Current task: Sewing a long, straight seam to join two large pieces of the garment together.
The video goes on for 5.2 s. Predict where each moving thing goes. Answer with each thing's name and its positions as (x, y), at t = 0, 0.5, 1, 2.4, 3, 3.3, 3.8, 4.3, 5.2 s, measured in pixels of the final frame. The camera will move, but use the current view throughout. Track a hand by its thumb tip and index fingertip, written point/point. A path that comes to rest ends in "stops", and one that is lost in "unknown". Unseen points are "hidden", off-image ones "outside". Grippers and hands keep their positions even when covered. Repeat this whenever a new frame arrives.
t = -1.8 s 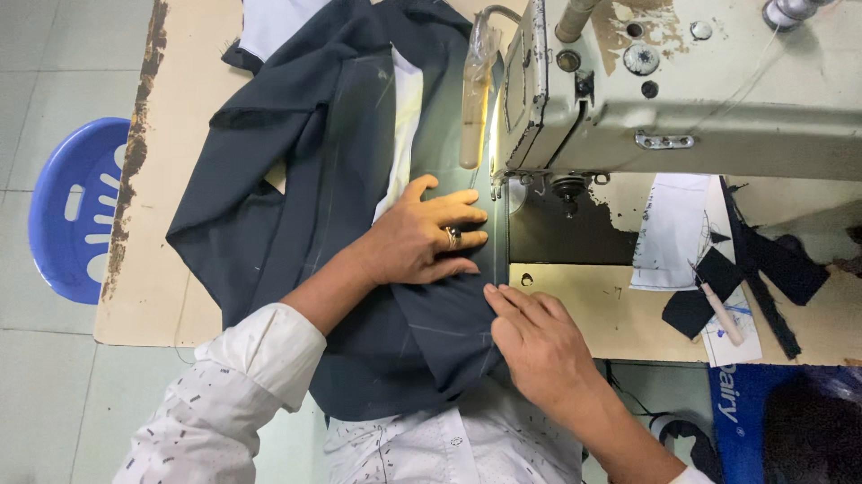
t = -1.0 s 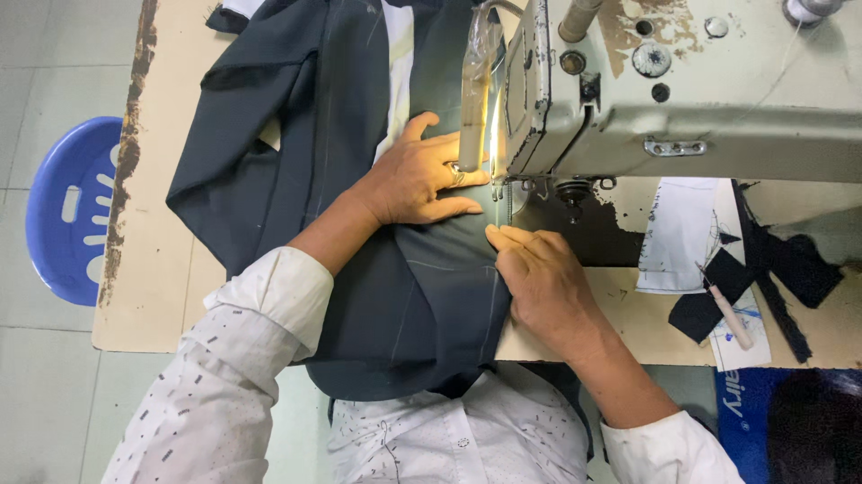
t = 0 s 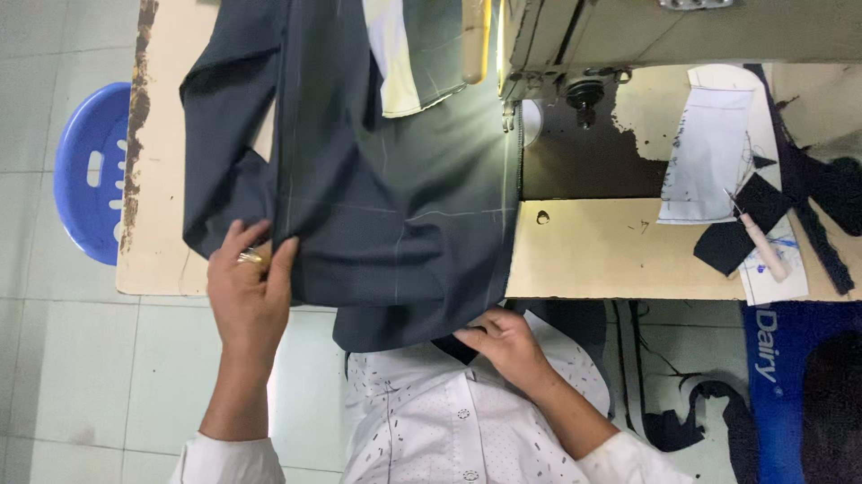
dark gray garment with chalk lines and white lining: (357, 141) (355, 144) (351, 147) (348, 146) (358, 154) (354, 153) (345, 152) (340, 149) (342, 127)
left hand: (291, 249)/(285, 262) (223, 217)/(236, 212) (86, 147)/(57, 126) (448, 347)/(455, 342) (469, 359)/(498, 354) (504, 374)/(495, 353) (473, 337)/(491, 326) (496, 370)/(497, 325) (492, 236)/(497, 186)
right hand: (459, 340)/(454, 326) (482, 352)/(497, 359) (478, 349)/(474, 328) (491, 340)/(503, 353) (519, 343)/(508, 366) (499, 344)/(501, 360) (533, 327)/(523, 311) (508, 317)/(508, 318) (514, 269)/(514, 279)

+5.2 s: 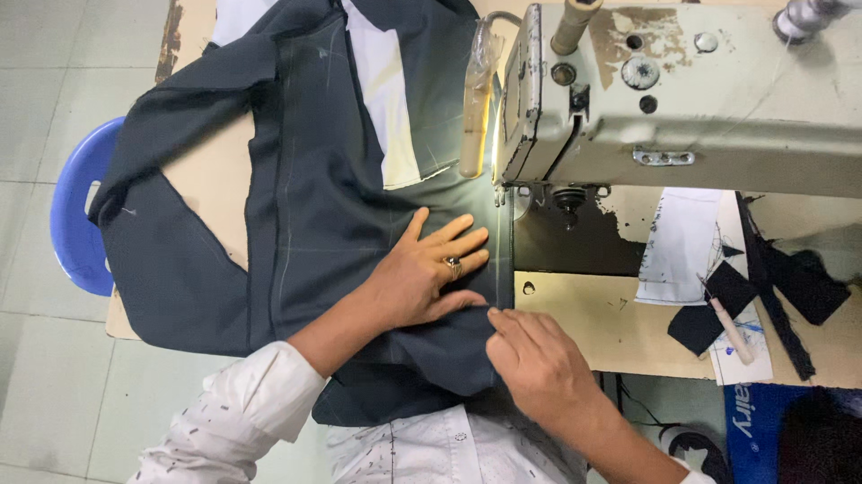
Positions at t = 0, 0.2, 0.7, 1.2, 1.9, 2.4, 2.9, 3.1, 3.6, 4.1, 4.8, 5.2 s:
dark gray garment with chalk lines and white lining: (347, 202) (350, 202) (354, 183) (352, 175) (361, 196) (358, 202) (360, 213) (363, 212) (362, 213) (362, 221) (359, 208) (362, 201)
left hand: (481, 309)/(489, 262) (484, 291)/(489, 246) (488, 243)/(495, 206) (483, 222)/(492, 181) (283, 219)/(266, 216) (442, 416)/(439, 416) (471, 452)/(472, 437) (487, 451)/(480, 435) (467, 421)/(479, 414) (484, 415)/(458, 441) (495, 326)/(503, 266) (483, 338)/(499, 298)
right hand: (501, 348)/(500, 356) (507, 326)/(506, 334) (499, 276)/(505, 293) (508, 262)/(497, 268) (418, 409)/(417, 397) (474, 394)/(480, 406) (497, 410)/(488, 430) (482, 415)/(484, 418) (491, 416)/(498, 448) (495, 379)/(491, 378) (515, 387)/(505, 391) (500, 382)/(503, 384)

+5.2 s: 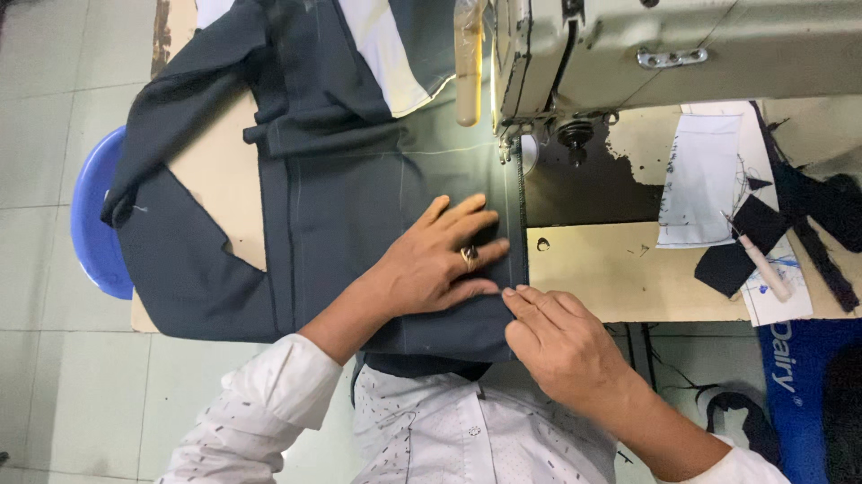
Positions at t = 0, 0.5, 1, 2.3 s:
dark gray garment with chalk lines and white lining: (357, 165) (353, 150) (350, 146) (353, 186)
left hand: (495, 295)/(508, 253) (497, 282)/(517, 244) (494, 243)/(516, 203) (322, 237)/(281, 202)
right hand: (516, 336)/(519, 340) (523, 309)/(528, 324) (525, 258)/(515, 269) (440, 380)/(441, 363)

